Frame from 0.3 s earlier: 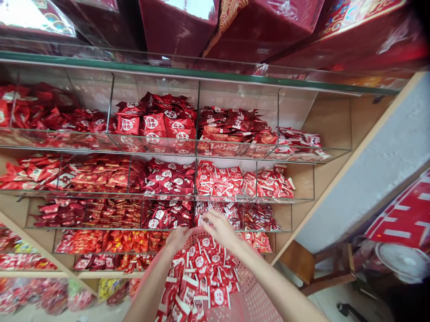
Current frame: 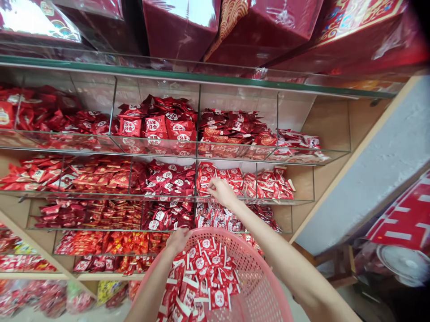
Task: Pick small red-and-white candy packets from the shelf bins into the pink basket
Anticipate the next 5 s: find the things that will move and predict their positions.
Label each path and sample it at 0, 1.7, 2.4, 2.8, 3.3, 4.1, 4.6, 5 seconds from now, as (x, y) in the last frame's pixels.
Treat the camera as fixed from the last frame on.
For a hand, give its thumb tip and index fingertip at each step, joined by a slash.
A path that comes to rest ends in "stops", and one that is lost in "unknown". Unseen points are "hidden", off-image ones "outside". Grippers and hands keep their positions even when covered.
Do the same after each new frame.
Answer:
pink plastic basket: (211, 283) (205, 288) stops
red-and-white candy packet: (211, 187) (221, 226) (217, 246) (217, 251) (219, 257) stops
right hand: (209, 190)/(208, 190) (223, 220)/(222, 221) (215, 254)/(217, 242) (216, 254)/(217, 247) (219, 256)/(222, 253) (219, 250)/(223, 248) (218, 266)/(213, 259) (220, 265)/(214, 261)

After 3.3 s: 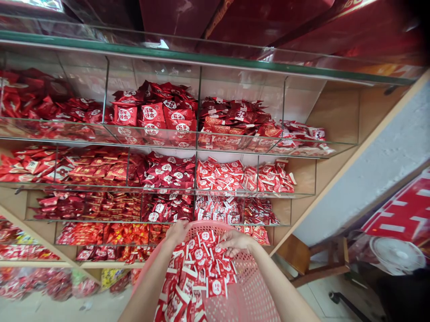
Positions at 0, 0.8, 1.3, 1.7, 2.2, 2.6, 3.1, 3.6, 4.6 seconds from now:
pink plastic basket: (204, 279) (204, 278) (205, 279) (205, 279) (205, 279) (206, 279) (211, 276) (211, 270) (207, 276)
red-and-white candy packet: hidden hidden hidden hidden hidden hidden hidden (204, 172) (218, 214)
right hand: (218, 247)/(221, 245) (218, 241)/(222, 239) (217, 256)/(212, 250) (218, 256)/(213, 251) (220, 254)/(214, 252) (216, 257)/(210, 250) (214, 193)/(214, 196) (204, 177)/(203, 174) (227, 218)/(226, 218)

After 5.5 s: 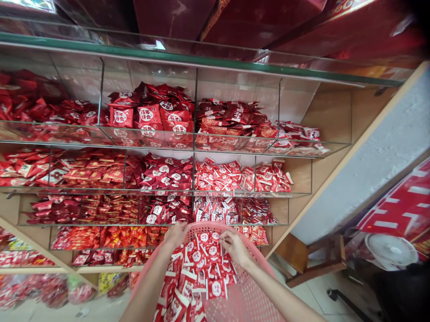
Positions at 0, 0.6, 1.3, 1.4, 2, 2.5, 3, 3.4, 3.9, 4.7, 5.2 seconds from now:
red-and-white candy packet: hidden hidden hidden (202, 181) (208, 181) (215, 209) (218, 216) (208, 223) (204, 228) (194, 235) (192, 234)
right hand: (220, 239)/(220, 241) (224, 244)/(220, 245) (208, 182)/(211, 181) (200, 183)/(209, 180) (207, 185)/(210, 178) (215, 211)/(213, 208) (224, 213)/(213, 218) (209, 231)/(210, 211) (208, 232)/(209, 225) (204, 237)/(203, 232) (199, 235)/(200, 233)

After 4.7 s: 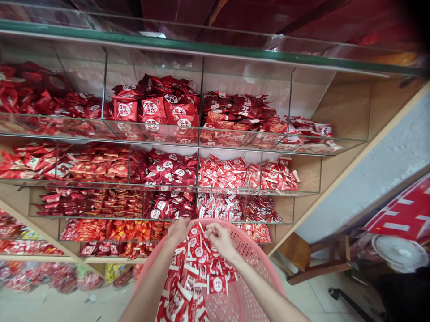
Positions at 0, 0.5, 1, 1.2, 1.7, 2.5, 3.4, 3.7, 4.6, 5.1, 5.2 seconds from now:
red-and-white candy packet: hidden hidden hidden hidden hidden hidden (227, 171) (229, 183) (209, 230) stops
right hand: (207, 233)/(206, 229) (202, 231)/(203, 229) (202, 233)/(197, 227) (206, 236)/(201, 239) (211, 232)/(206, 235) (213, 199)/(207, 199) (224, 170)/(224, 173) (225, 185)/(223, 184) (218, 227)/(214, 230) (222, 226)/(218, 229) (223, 224)/(217, 226)

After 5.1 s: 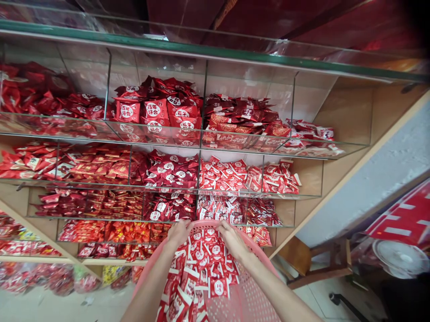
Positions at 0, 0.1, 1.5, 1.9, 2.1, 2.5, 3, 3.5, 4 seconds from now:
red-and-white candy packet: hidden hidden (208, 199) (213, 244) (213, 248) (212, 249) (212, 249) (211, 248) hidden
right hand: (223, 229)/(219, 232) (224, 227)/(218, 229) (220, 203)/(219, 206) (219, 239)/(222, 240) (220, 244)/(223, 245) (221, 245)/(224, 252) (214, 258)/(210, 250) (215, 253)/(212, 246) (214, 210)/(213, 208)

